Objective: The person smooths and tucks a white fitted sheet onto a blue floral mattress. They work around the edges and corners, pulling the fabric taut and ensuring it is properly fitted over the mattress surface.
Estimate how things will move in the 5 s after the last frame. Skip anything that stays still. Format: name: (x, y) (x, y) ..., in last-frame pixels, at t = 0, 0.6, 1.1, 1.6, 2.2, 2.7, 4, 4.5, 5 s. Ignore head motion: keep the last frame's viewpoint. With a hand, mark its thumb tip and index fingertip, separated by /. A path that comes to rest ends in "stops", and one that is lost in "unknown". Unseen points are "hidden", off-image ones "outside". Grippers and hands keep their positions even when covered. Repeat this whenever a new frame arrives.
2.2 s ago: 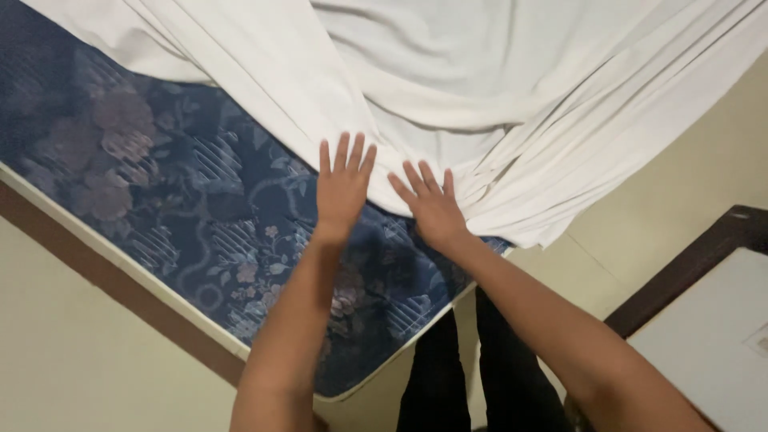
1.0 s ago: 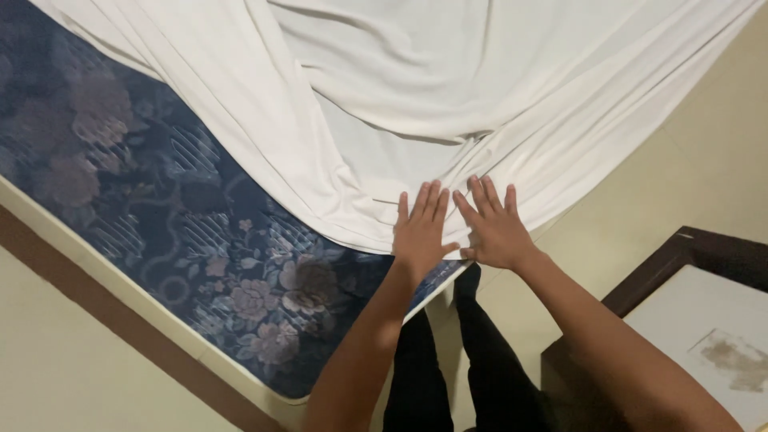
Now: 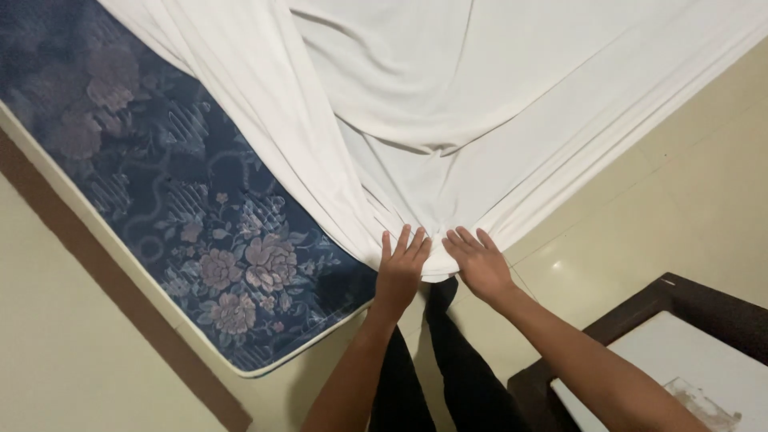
white bed sheet: (420, 96) (423, 114) (423, 123) (423, 125) outside outside outside stops
left hand: (422, 258)/(428, 239) (427, 220)/(411, 167) (413, 211)/(418, 180) (426, 243)/(424, 219) (414, 276)/(411, 244) (366, 314)/(369, 276) (213, 343)/(210, 305) (185, 330)/(182, 294) (205, 287)/(201, 252)
right hand: (462, 262)/(447, 240) (429, 222)/(421, 168) (438, 213)/(423, 181) (445, 245)/(432, 219) (421, 271)/(414, 239) (370, 318)/(372, 276) (256, 329)/(258, 289) (228, 320)/(232, 275) (231, 280)/(234, 234)

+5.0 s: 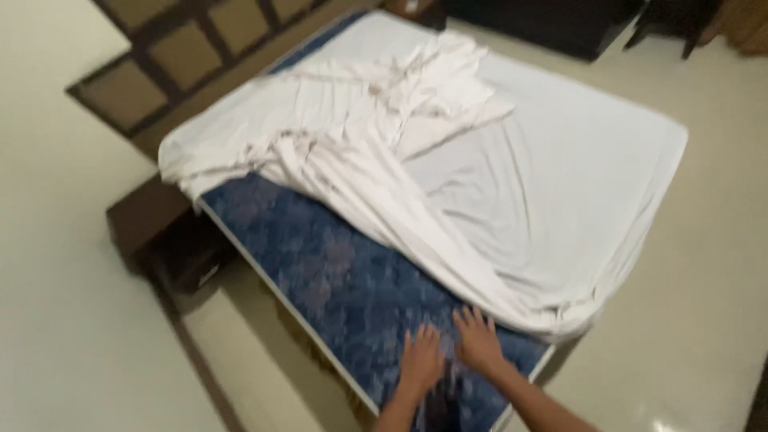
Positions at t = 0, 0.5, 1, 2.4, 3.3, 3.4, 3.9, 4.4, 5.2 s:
white bed sheet: (444, 168) (444, 168) (485, 217) (470, 258) (473, 274) (472, 272) (462, 269) (467, 273) (463, 257)
left hand: (441, 353)/(436, 330) (425, 330)/(425, 304) (438, 285)/(444, 267) (431, 335)/(436, 309) (443, 301)/(448, 281) (440, 301)/(445, 283) (431, 341)/(434, 320) (448, 306)/(442, 277) (450, 312)/(449, 292)
right hand: (458, 345)/(457, 312) (453, 329)/(457, 294) (456, 299)/(457, 265) (443, 335)/(440, 315) (455, 302)/(452, 282) (452, 303)/(449, 282) (446, 339)/(439, 318) (448, 308)/(446, 279) (456, 315)/(451, 298)

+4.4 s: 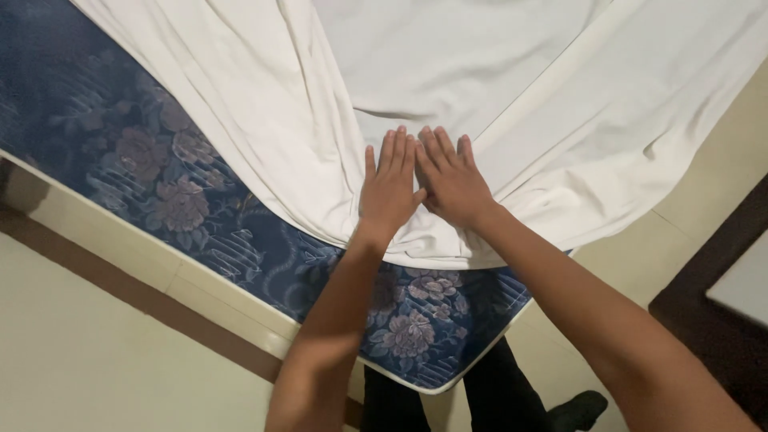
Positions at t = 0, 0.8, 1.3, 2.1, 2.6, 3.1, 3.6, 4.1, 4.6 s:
white bed sheet: (444, 90) (444, 60) (427, 54) (393, 87) (430, 36) (401, 21) (403, 51) (384, 93) (380, 64)
left hand: (427, 191)/(410, 137) (431, 204)/(427, 168) (397, 196)/(394, 160) (385, 231)/(372, 178) (387, 220)/(375, 174) (375, 197)/(366, 167) (377, 215)/(374, 194) (332, 243)/(340, 216) (344, 225)/(345, 203)
right hand: (427, 198)/(420, 141) (443, 208)/(432, 179) (413, 222)/(407, 181) (370, 242)/(373, 186) (373, 234)/(380, 186) (370, 213)/(370, 184) (383, 224)/(373, 201) (367, 265)/(352, 231) (355, 233)/(355, 214)

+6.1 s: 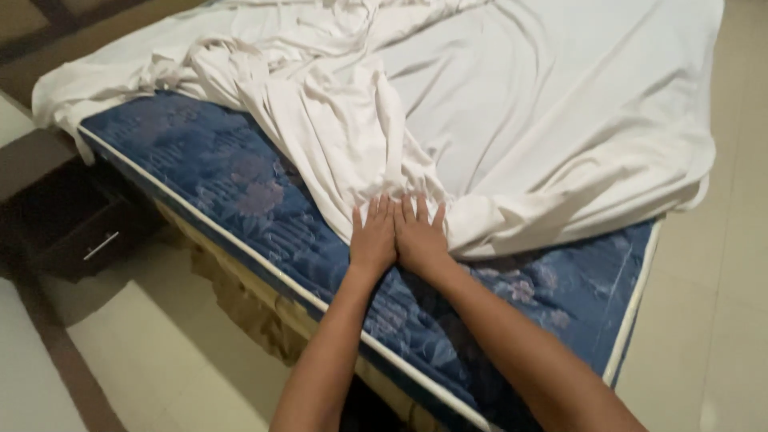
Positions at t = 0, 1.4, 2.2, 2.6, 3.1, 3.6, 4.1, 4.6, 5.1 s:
white bed sheet: (444, 96) (442, 101) (431, 117) (440, 115) (444, 114) (447, 123) (445, 127) (431, 122) (433, 136)
left hand: (391, 234)/(391, 204) (373, 234)/(381, 212) (357, 291)/(372, 238) (394, 236)/(373, 191) (381, 220)/(384, 198) (353, 297)/(357, 264) (381, 227)/(350, 179) (361, 222)/(356, 199) (314, 278)/(307, 251)
right hand: (400, 238)/(398, 204) (388, 256)/(383, 224) (398, 302)/(378, 233) (392, 233)/(398, 192) (410, 223)/(402, 198) (384, 298)/(371, 262) (376, 222)/(387, 168) (388, 223)/(385, 198) (350, 271)/(342, 247)

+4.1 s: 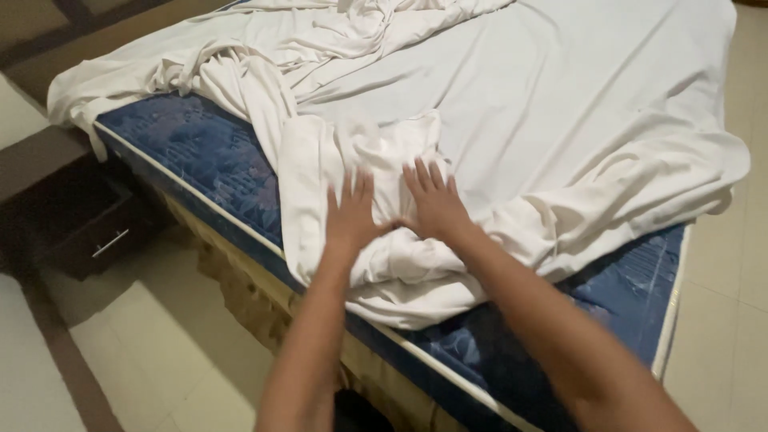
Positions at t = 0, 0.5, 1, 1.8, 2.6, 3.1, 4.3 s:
white bed sheet: (468, 120) (451, 116) (458, 126) (444, 135) (447, 135) (451, 141) (458, 140)
left hand: (400, 222)/(368, 173) (377, 218)/(372, 195) (332, 272)/(325, 244) (355, 226)/(339, 199) (297, 304)/(289, 306) (419, 238)/(391, 197) (433, 260)/(425, 246)
right hand: (394, 216)/(406, 162) (405, 219)/(401, 194) (369, 265)/(361, 240) (358, 253)/(363, 209) (317, 309)/(302, 277) (412, 237)/(417, 196) (443, 254)/(443, 251)

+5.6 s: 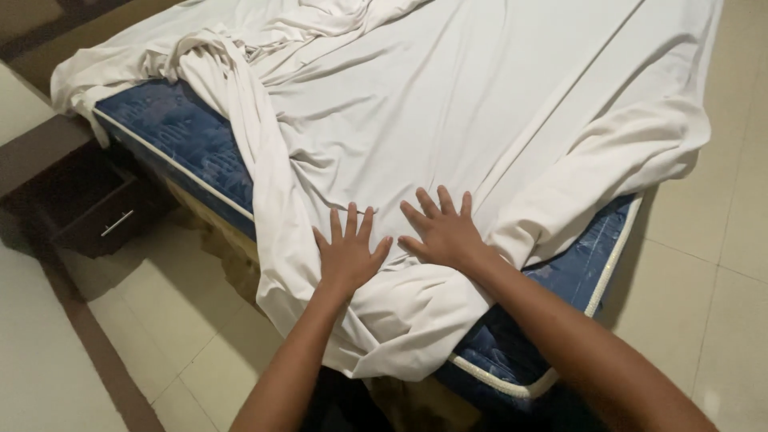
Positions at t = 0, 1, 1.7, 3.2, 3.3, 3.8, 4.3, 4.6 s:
white bed sheet: (432, 126) (431, 122) (439, 117) (436, 106) (434, 94) (425, 102) (427, 104) (414, 117)
left hand: (391, 241)/(369, 209) (397, 233)/(398, 210) (394, 232)/(380, 187) (381, 207)/(376, 194) (380, 214)/(375, 202) (386, 223)/(380, 194) (385, 210)/(380, 202) (382, 229)/(378, 219)
right hand: (401, 242)/(406, 203) (423, 220)/(412, 206) (397, 236)/(390, 194) (395, 201)/(391, 196) (394, 207)/(389, 205) (389, 216)/(390, 186) (394, 213)/(391, 199) (399, 223)/(394, 218)

